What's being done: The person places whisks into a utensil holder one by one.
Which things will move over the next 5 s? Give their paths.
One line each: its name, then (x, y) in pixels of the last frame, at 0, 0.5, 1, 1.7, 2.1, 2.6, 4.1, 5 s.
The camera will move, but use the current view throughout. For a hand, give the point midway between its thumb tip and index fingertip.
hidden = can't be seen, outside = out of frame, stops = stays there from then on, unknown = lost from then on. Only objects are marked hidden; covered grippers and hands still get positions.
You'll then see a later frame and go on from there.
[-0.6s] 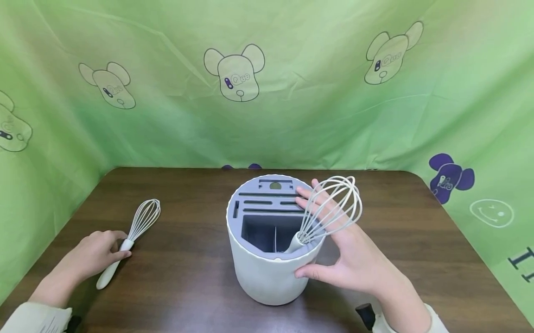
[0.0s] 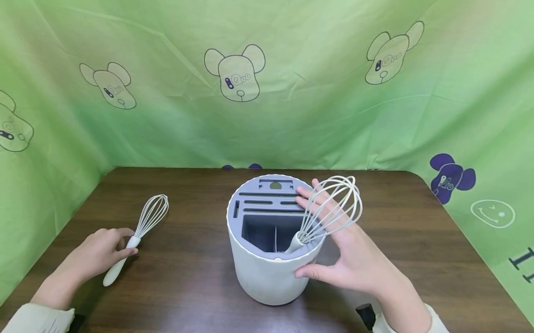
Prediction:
white balloon whisk: (135, 240) (140, 238) (149, 238) (156, 234) (160, 231) (165, 227) (181, 219) (184, 214)
left hand: (152, 245) (157, 244) (166, 243) (174, 239) (176, 237) (180, 235) (198, 227) (201, 222)

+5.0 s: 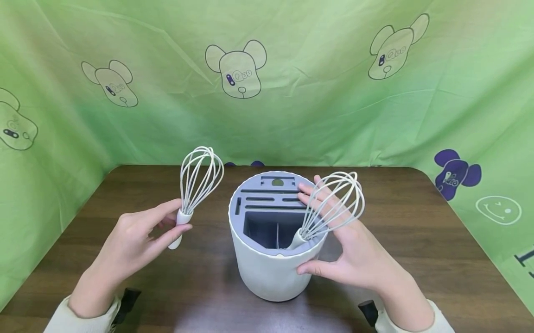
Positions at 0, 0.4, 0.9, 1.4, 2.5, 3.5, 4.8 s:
white balloon whisk: (185, 212) (188, 212) (192, 209) (199, 198) (230, 191) (252, 187) (264, 218)
left hand: (203, 219) (205, 219) (209, 218) (217, 206) (248, 198) (271, 193) (282, 226)

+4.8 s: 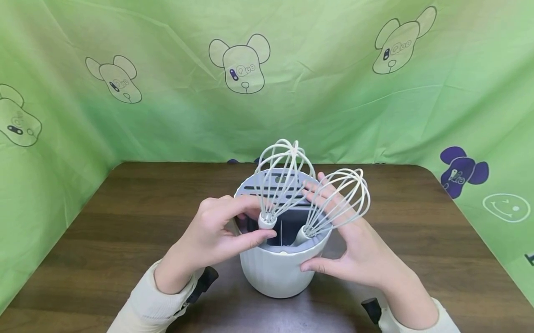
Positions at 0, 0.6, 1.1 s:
white balloon whisk: (268, 216) (265, 227) (270, 233)

